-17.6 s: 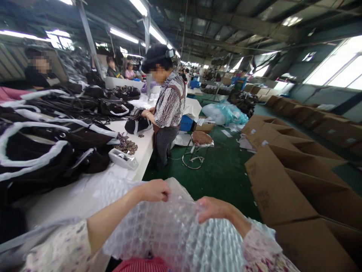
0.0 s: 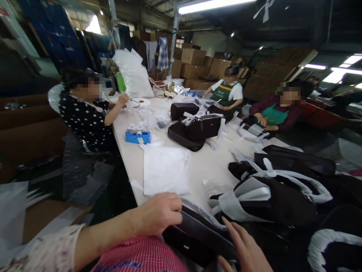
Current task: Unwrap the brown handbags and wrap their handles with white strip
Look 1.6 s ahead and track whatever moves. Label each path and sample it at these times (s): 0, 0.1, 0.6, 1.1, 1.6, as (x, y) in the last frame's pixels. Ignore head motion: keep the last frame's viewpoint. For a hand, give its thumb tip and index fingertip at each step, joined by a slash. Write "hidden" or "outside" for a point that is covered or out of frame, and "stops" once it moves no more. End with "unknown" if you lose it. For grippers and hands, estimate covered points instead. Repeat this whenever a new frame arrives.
dark brown handbag with white-wrapped handles: (195, 236) (196, 238) (183, 229) (187, 232) (192, 232)
left hand: (180, 218)/(172, 227) (187, 224)/(180, 230) (167, 234)/(166, 236) (177, 244)/(175, 244) (182, 220)/(178, 215)

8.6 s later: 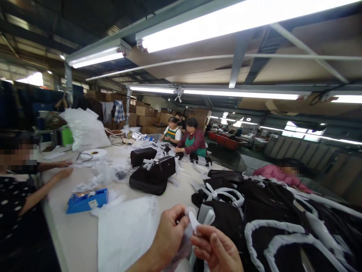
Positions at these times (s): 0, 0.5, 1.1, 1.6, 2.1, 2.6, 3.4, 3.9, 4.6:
dark brown handbag with white-wrapped handles: hidden hidden (198, 258) (199, 259) (201, 264) outside outside (144, 238) (171, 247)
white wrapping strip: (192, 221) (192, 222) (193, 220) (196, 214) (197, 216) (204, 214) (184, 207) (162, 186) (171, 189)
left hand: (191, 219)/(191, 224) (188, 214)/(188, 220) (183, 220)/(189, 227) (186, 228)/(190, 237) (194, 242)/(201, 232) outside (178, 249)/(176, 266) (164, 222)/(162, 230) (183, 213)/(181, 222)

